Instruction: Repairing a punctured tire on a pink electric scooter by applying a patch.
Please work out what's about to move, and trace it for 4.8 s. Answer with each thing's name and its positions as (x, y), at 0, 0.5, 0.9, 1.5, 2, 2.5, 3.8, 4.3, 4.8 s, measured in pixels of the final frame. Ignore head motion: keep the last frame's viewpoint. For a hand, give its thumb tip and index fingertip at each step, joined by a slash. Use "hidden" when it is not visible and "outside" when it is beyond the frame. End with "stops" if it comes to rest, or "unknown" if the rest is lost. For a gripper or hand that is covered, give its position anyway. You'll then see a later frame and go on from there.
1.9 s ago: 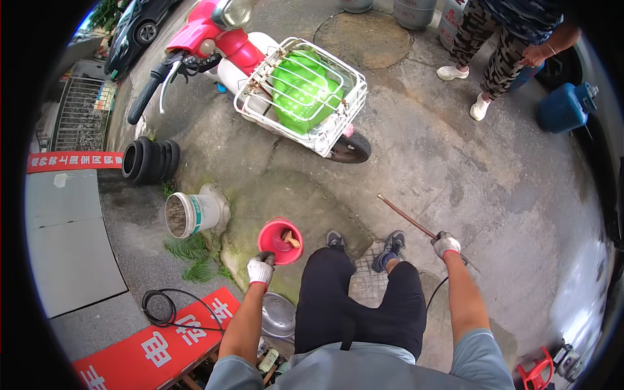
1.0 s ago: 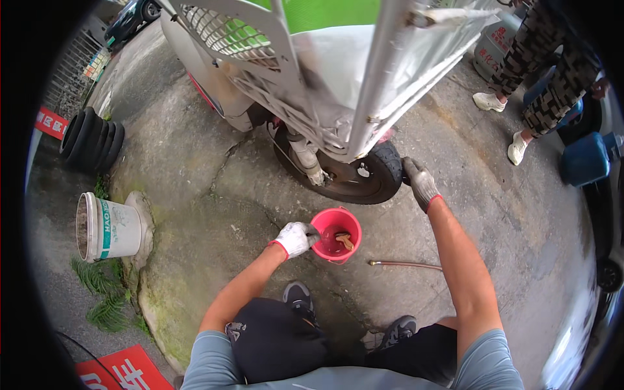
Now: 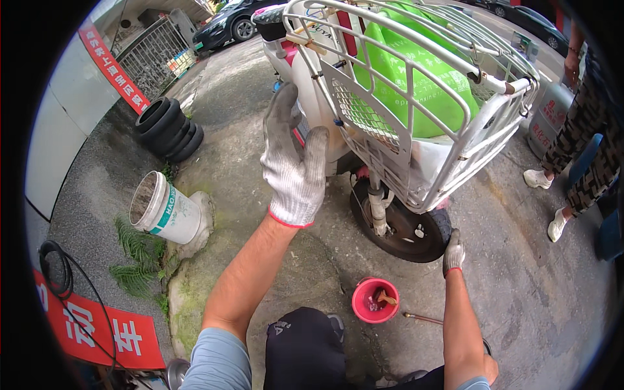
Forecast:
pink electric scooter with white basket: (385, 141) (390, 142) (386, 135) (390, 150) (390, 149) (385, 139) (371, 152) (375, 153) (380, 155)
left hand: (325, 130)/(294, 96) (401, 32)/(395, 21) (390, 27)/(387, 21) (354, 17)/(356, 11) (314, 20)/(328, 11) (311, 48)/(308, 18) (298, 33)/(297, 7) (315, 28)/(301, 10) (326, 29)/(314, 3)
right hand: (457, 230)/(454, 231) (450, 228)/(452, 228) (422, 249)/(426, 250) (421, 248)/(421, 249) (417, 248)/(417, 250) (414, 254)/(412, 255) (399, 254)/(401, 254) (383, 236)/(391, 237) (385, 238)/(393, 237)

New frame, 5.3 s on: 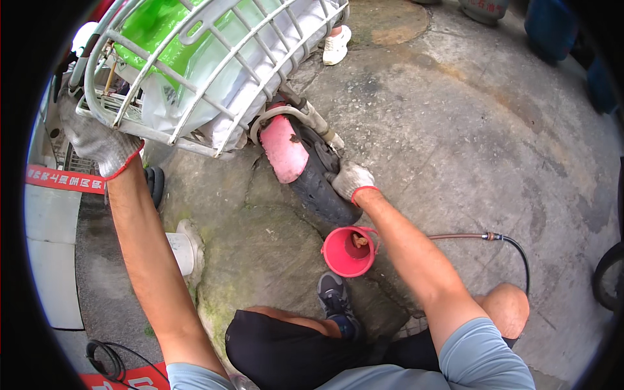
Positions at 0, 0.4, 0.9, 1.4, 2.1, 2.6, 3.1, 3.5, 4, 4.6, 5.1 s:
air hose with metal inflator wand: (450, 236) (450, 236) (450, 236) (450, 236) (450, 236) (450, 236) (453, 235) (431, 212) (342, 173) (339, 176) hidden
left hand: (98, 80)/(91, 74) (106, 81)/(88, 71) (109, 73)/(88, 70) (114, 69)/(95, 64) (103, 88)/(89, 83) unknown
right hand: (331, 176)/(339, 166) (330, 177)/(340, 168) (330, 177)/(342, 169) (329, 175)/(343, 167) (346, 168)/(349, 160) (412, 202)/(415, 197) (410, 235)/(409, 230) (369, 173)/(372, 169) (340, 171)/(345, 168) (337, 175)/(342, 168) (335, 176)/(339, 169)

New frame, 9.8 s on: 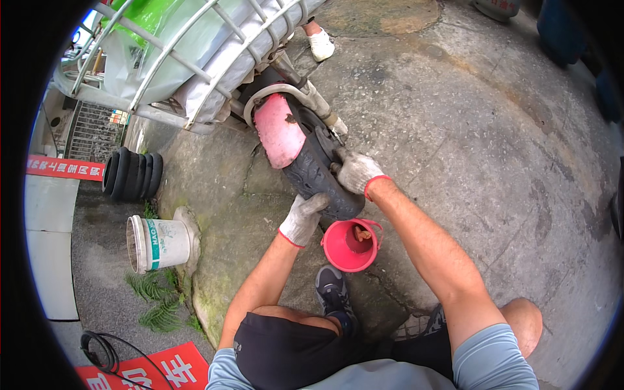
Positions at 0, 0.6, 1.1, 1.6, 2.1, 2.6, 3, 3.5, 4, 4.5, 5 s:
air hose with metal inflator wand: hidden hidden hidden hidden hidden hidden hidden (380, 145) (456, 169) (480, 233) (480, 233)

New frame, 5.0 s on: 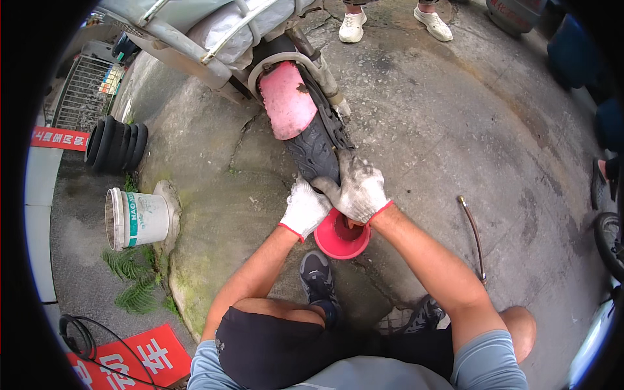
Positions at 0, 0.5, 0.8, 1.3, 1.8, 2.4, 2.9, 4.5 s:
small red plastic bucket: (342, 235) (344, 230) (353, 235) (387, 272) stops
wooden-handled paintbrush: (352, 223) (352, 223) (361, 224) (395, 262) (347, 162) (371, 210) (368, 204) (393, 268)
left hand: (336, 196)/(322, 168) (328, 224)/(315, 205) (336, 225)/(333, 218) (379, 259)/(378, 248) (353, 246)/(352, 243) (336, 235)/(338, 233) (340, 235)/(340, 230) (256, 327)/(243, 332)
right hand: (323, 179)/(345, 150) (406, 191)/(411, 188) (367, 225)/(372, 214) (399, 268)/(406, 263) (378, 192)/(373, 193) (385, 221)/(385, 229) (383, 228)/(383, 228) (396, 279)/(401, 270)

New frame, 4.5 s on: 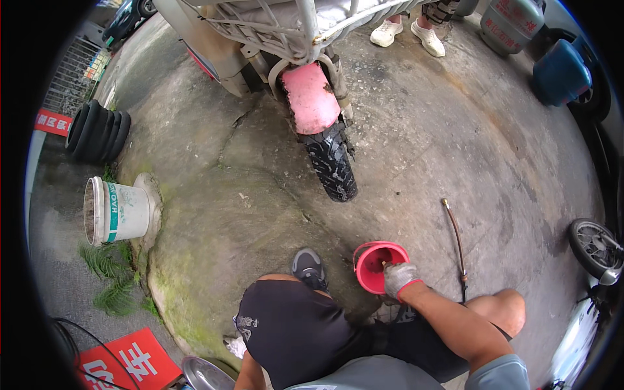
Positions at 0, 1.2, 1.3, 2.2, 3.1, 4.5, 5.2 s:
wooden-handled paintbrush: (386, 265) (380, 178) (372, 217) (366, 241) (365, 234) (363, 217) (360, 233)
left hand: (244, 326)/(231, 331) (252, 336)/(239, 342) (246, 342)/(233, 348) (250, 338)/(237, 342) (245, 341)/(232, 347) (246, 340)/(234, 347) (250, 338)/(236, 343)
right hand: (390, 276)/(394, 267) (397, 206)/(394, 208) (389, 234)/(392, 238) (373, 268)/(375, 261) (372, 249)/(379, 249) (368, 245)/(367, 244) (362, 259)/(361, 257)

